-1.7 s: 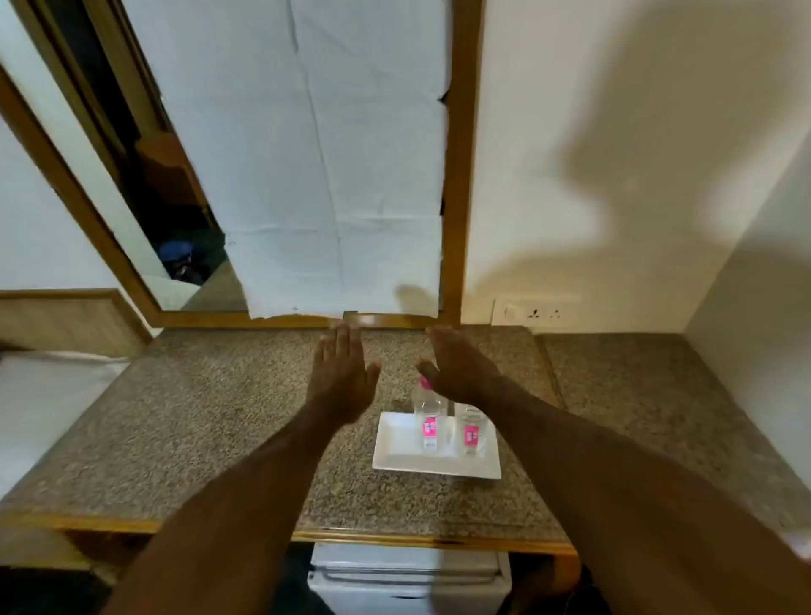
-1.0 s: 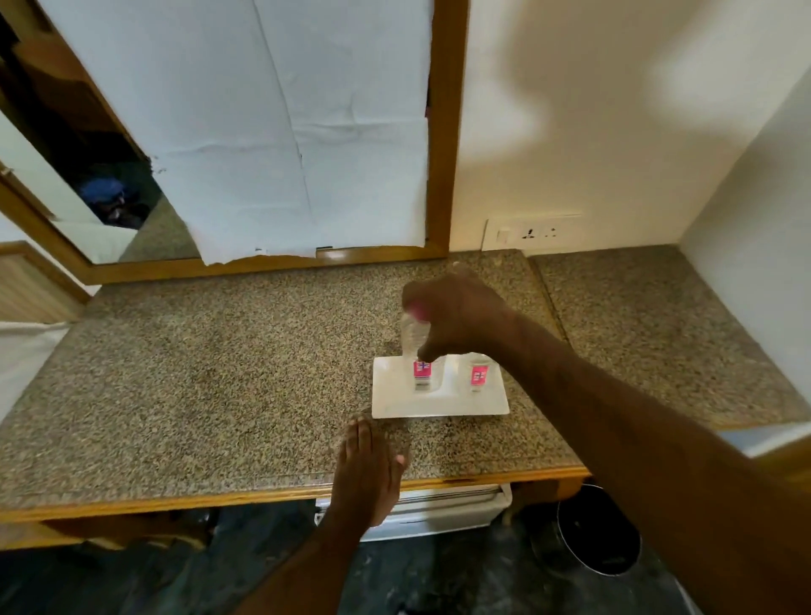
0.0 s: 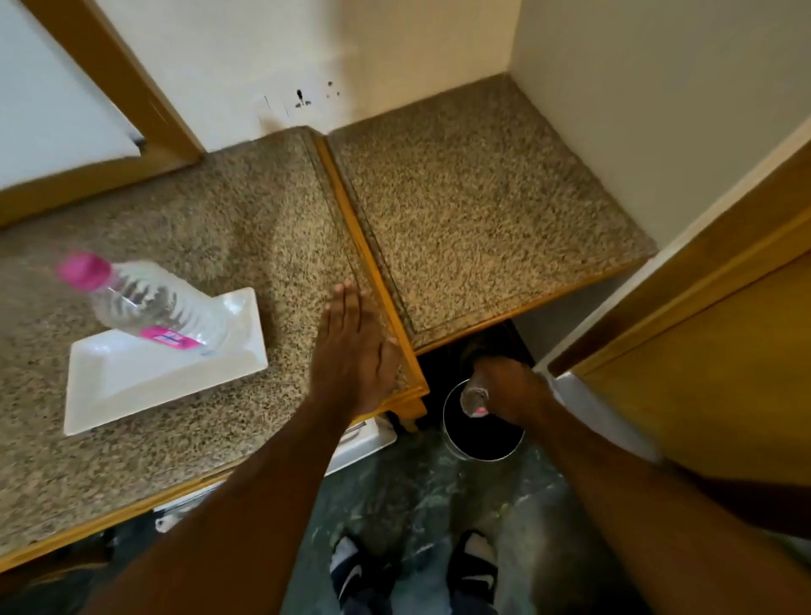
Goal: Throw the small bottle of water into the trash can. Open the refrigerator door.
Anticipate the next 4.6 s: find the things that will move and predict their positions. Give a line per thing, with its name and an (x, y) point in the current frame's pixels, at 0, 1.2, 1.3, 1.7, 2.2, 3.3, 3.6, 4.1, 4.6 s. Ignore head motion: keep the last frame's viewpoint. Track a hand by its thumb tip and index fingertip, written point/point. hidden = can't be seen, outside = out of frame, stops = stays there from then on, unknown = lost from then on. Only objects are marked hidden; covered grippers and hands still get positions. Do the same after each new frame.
white mini refrigerator door: (348, 448) (348, 448) (348, 448) (334, 439) (332, 442) (327, 452) (330, 463) (344, 491) (368, 519)
left hand: (387, 339)/(361, 297) (251, 573)/(235, 539) (217, 569)/(193, 546) (206, 531)/(187, 513) (208, 525)/(191, 505) (200, 549)/(193, 513) (204, 586)/(199, 546) outside/(226, 600) outside
right hand: (486, 396)/(479, 373) (350, 536)/(360, 531) (320, 522)/(334, 513) (264, 497)/(271, 471) (274, 491)/(271, 466) (282, 495)/(276, 473) (286, 510)/(278, 487) (303, 540)/(294, 515) (320, 575)/(328, 549)

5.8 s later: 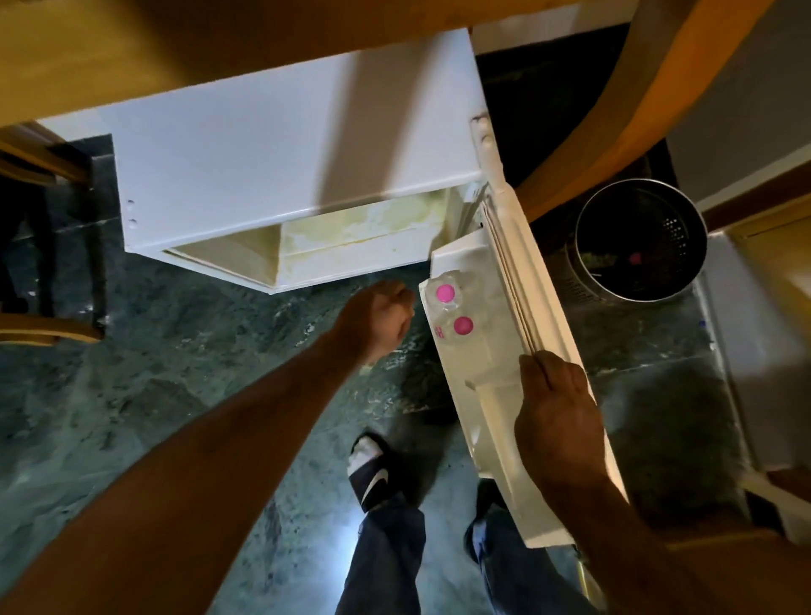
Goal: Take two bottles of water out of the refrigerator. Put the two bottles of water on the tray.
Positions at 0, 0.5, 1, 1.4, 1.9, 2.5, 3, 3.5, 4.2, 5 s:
white mini refrigerator door: (530, 368) (550, 362) (550, 362) (550, 362) (550, 362) (519, 380) (396, 351) (353, 275) (323, 251) hidden
clear water bottle with pink cap: (444, 295) (445, 295) (445, 295) (412, 311) (418, 297) (361, 355) (172, 343) outside (71, 313) hidden
clear water bottle with pink cap: (459, 327) (459, 327) (463, 337) (465, 335) (604, 304) (598, 393) (477, 377) (405, 322) (368, 293) hidden
left hand: (405, 313)/(402, 309) (438, 302)/(457, 280) (440, 309)/(445, 295) (404, 328)/(400, 298) (416, 288)/(387, 277) (357, 344)/(331, 338) (149, 322)/(109, 318) outside (68, 278)/(13, 267) unknown
right hand: (527, 415)/(533, 370) (456, 344)/(473, 332) (455, 329)/(469, 311) (464, 356)/(477, 308) (605, 340)/(586, 271) (562, 375)/(537, 336) (415, 345)/(433, 343) (397, 312)/(364, 250) (364, 292)/(337, 240) unknown

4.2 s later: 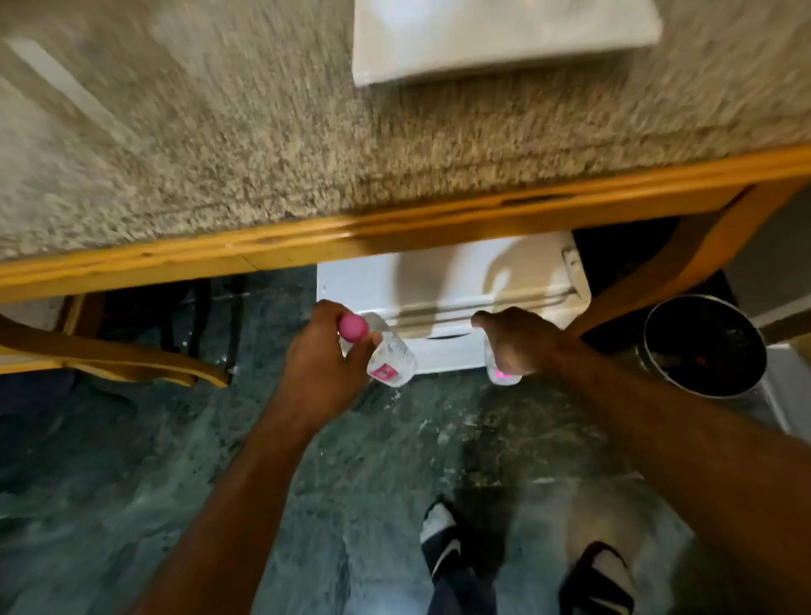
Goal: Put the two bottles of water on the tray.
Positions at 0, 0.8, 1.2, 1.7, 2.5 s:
clear water bottle with pink cap: (379, 350) hidden outside outside outside
clear water bottle with pink cap: (502, 360) hidden outside outside outside

